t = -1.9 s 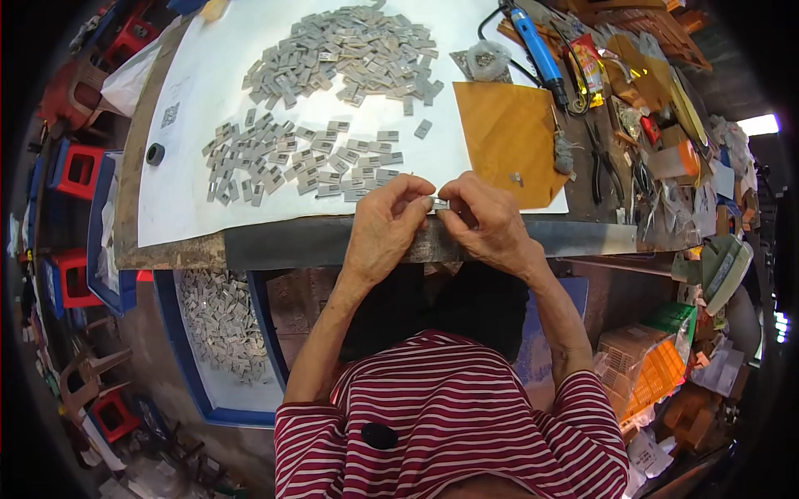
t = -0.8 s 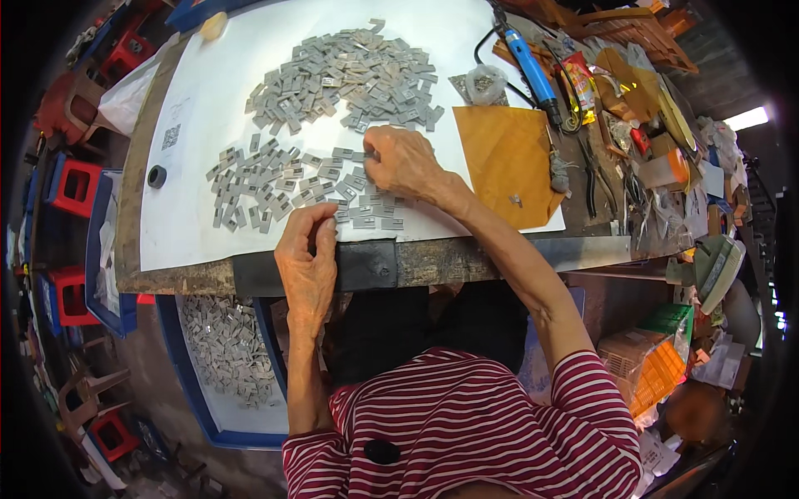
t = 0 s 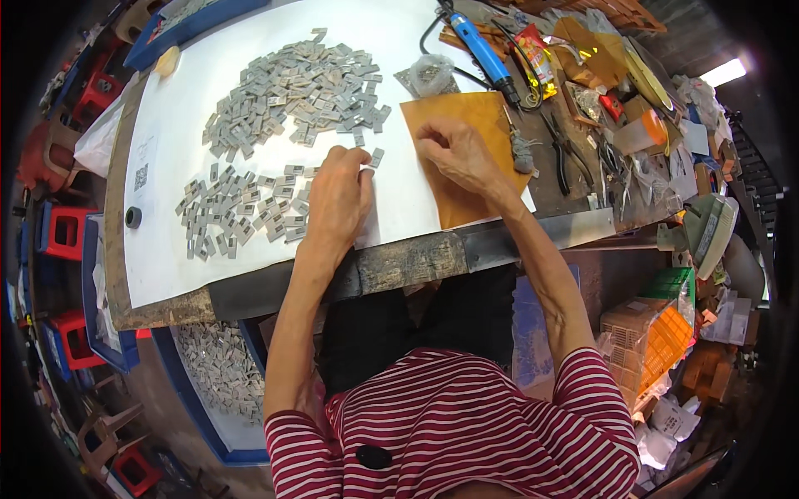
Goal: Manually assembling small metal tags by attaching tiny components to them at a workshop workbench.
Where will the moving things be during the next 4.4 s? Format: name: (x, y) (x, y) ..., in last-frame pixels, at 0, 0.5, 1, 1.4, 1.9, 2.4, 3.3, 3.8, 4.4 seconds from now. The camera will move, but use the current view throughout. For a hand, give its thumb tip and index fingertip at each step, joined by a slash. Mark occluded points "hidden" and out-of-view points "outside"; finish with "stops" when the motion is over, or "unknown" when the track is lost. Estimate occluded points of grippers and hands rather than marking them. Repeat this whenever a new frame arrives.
small grey metal tag: (376, 157) (385, 164) (393, 171) (417, 183) (432, 200) (435, 205) (430, 211) hidden hidden
left hand: (366, 172)/(366, 162) (370, 163)/(376, 154) (382, 178)/(390, 165) (411, 189)/(407, 181) (433, 207)/(437, 192) (436, 205)/(444, 197) (428, 211)/(436, 204) (442, 205)/(448, 199) (436, 208)/(441, 202)
right hand: (425, 142)/(425, 139) (493, 179)/(492, 175) (478, 187)/(483, 182) (486, 189)/(486, 181) (485, 181)/(486, 177) (488, 178)/(488, 174) (485, 184)/(486, 178) stops

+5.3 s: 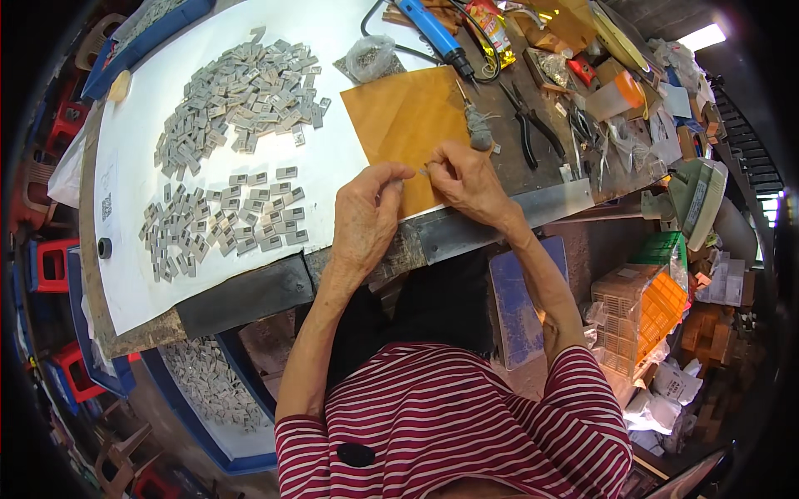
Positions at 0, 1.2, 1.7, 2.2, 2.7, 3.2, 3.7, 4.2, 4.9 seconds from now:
small grey metal tag: hidden hidden (392, 189) (385, 196) (388, 211) (379, 225) (393, 230) (417, 225) (405, 227)
tiny metal component: (427, 165) (410, 178) (418, 173) (413, 185) (400, 204) (394, 220) hidden hidden hidden
left hand: (396, 185)/(404, 178) (402, 183)/(403, 187) (397, 197)/(395, 176) (392, 198)/(390, 184) (392, 211)/(390, 198) (392, 233)/(382, 203) (395, 233)/(396, 205) (400, 227)/(410, 201) (394, 228)/(397, 220)
right hand: (434, 166)/(440, 164) (415, 172)/(413, 175) (422, 168)/(422, 172) (418, 187)/(415, 183) (406, 203)/(403, 201) (397, 222)/(396, 219) (406, 235)/(404, 228) (433, 227)/(425, 219) (414, 225)/(413, 216)

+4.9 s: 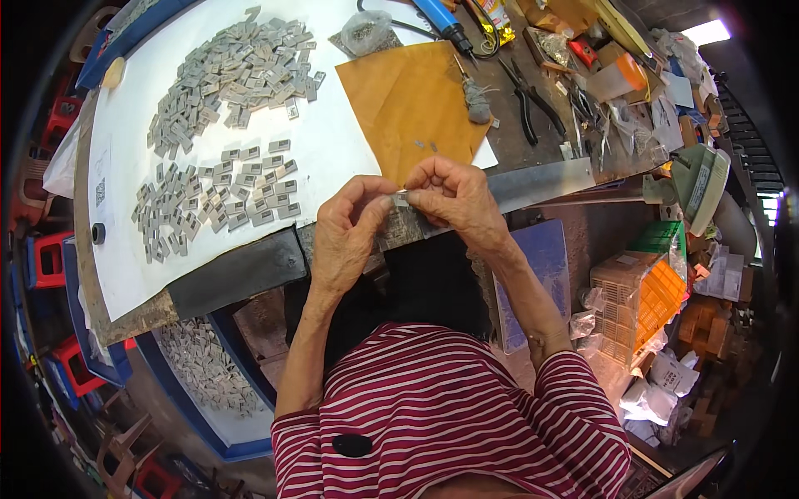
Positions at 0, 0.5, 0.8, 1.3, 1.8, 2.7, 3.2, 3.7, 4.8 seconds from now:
small grey metal tag: (399, 198) (390, 195) (377, 197) (347, 200) (307, 152) (299, 153) stops
small grey metal tag: (292, 110) (292, 110) (292, 110) (292, 110) (292, 110) (297, 107) (299, 105) (332, 189) (391, 151)
left hand: (388, 200)/(392, 193) (382, 198)/(386, 189) (370, 200)/(374, 189) (341, 202)/(344, 192) (270, 196)/(271, 181) (279, 119)/(298, 107) (293, 113)/(300, 101) (330, 200)/(334, 168) (392, 153)/(400, 146)
right hand: (410, 198)/(409, 188) (400, 192)/(398, 188) (388, 193)/(385, 191) (366, 205)/(362, 190) (324, 158)/(329, 146) (420, 128)/(419, 118) (440, 145)/(440, 141) (427, 151)/(430, 144) (421, 141)/(421, 150)

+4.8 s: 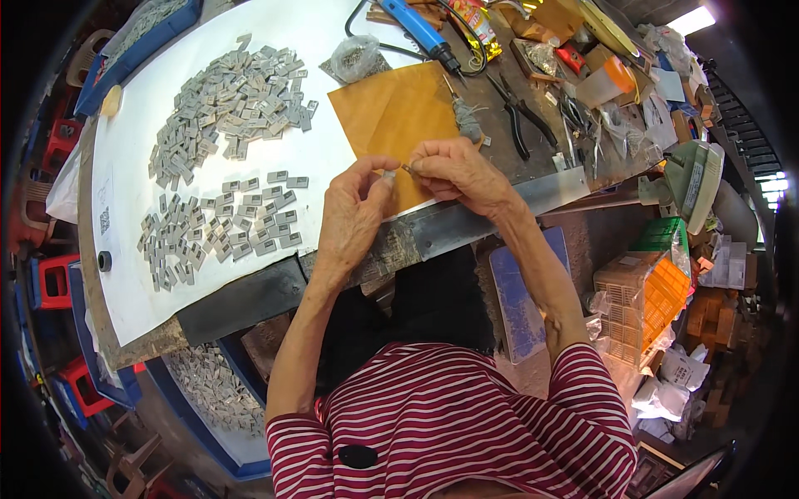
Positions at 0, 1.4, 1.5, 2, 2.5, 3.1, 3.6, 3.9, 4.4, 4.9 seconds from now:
small grey metal tag: (388, 176) (387, 201) (392, 199) (388, 198) (386, 197) (387, 204) (393, 210) (394, 211) (393, 218) (387, 215)
tiny metal component: (406, 167) (401, 184) (402, 183) (399, 186) (406, 193) (403, 200) hidden hidden hidden hidden
left hand: (388, 178)/(396, 170) (389, 185)/(396, 193) (388, 187)/(399, 188) (390, 205)/(395, 185) (387, 205)/(394, 184) (390, 211)/(392, 196) (393, 215)/(396, 205) (391, 217)/(397, 205) (389, 225)/(397, 209) (386, 222)/(388, 205)
right hand: (416, 165)/(416, 173) (409, 178)/(419, 187) (412, 178)/(422, 188) (408, 183)/(416, 194) (413, 190)/(414, 200) (409, 200)/(410, 207) (411, 206)/(415, 211) (407, 206)/(409, 206) (407, 215)/(408, 212) (400, 211)/(401, 213)

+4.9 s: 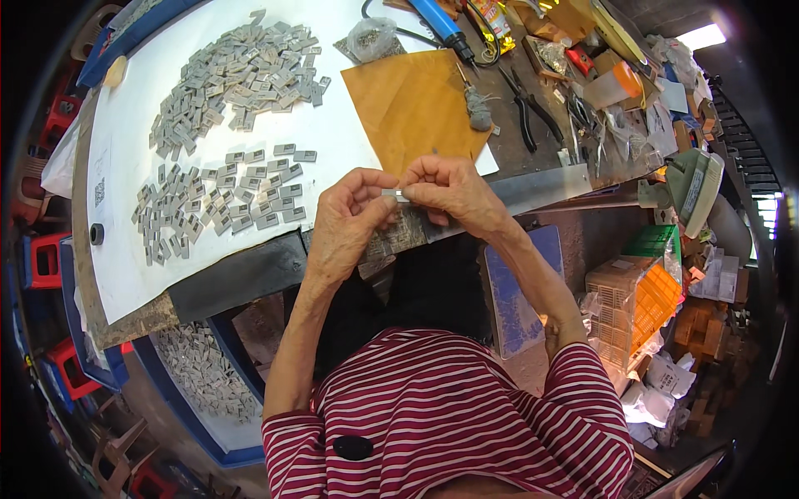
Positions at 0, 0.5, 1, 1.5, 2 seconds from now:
small grey metal tag: (395, 195) (370, 191) (313, 139) (276, 134) (277, 136)
left hand: (392, 201)/(395, 185) (369, 197)/(367, 186) (276, 190)/(274, 172) (243, 214)/(245, 200) (249, 217)/(251, 202)
right hand: (408, 191)/(408, 193) (390, 197)/(383, 183) (330, 145)/(331, 132) (289, 135)/(294, 127) (292, 129)/(290, 119)

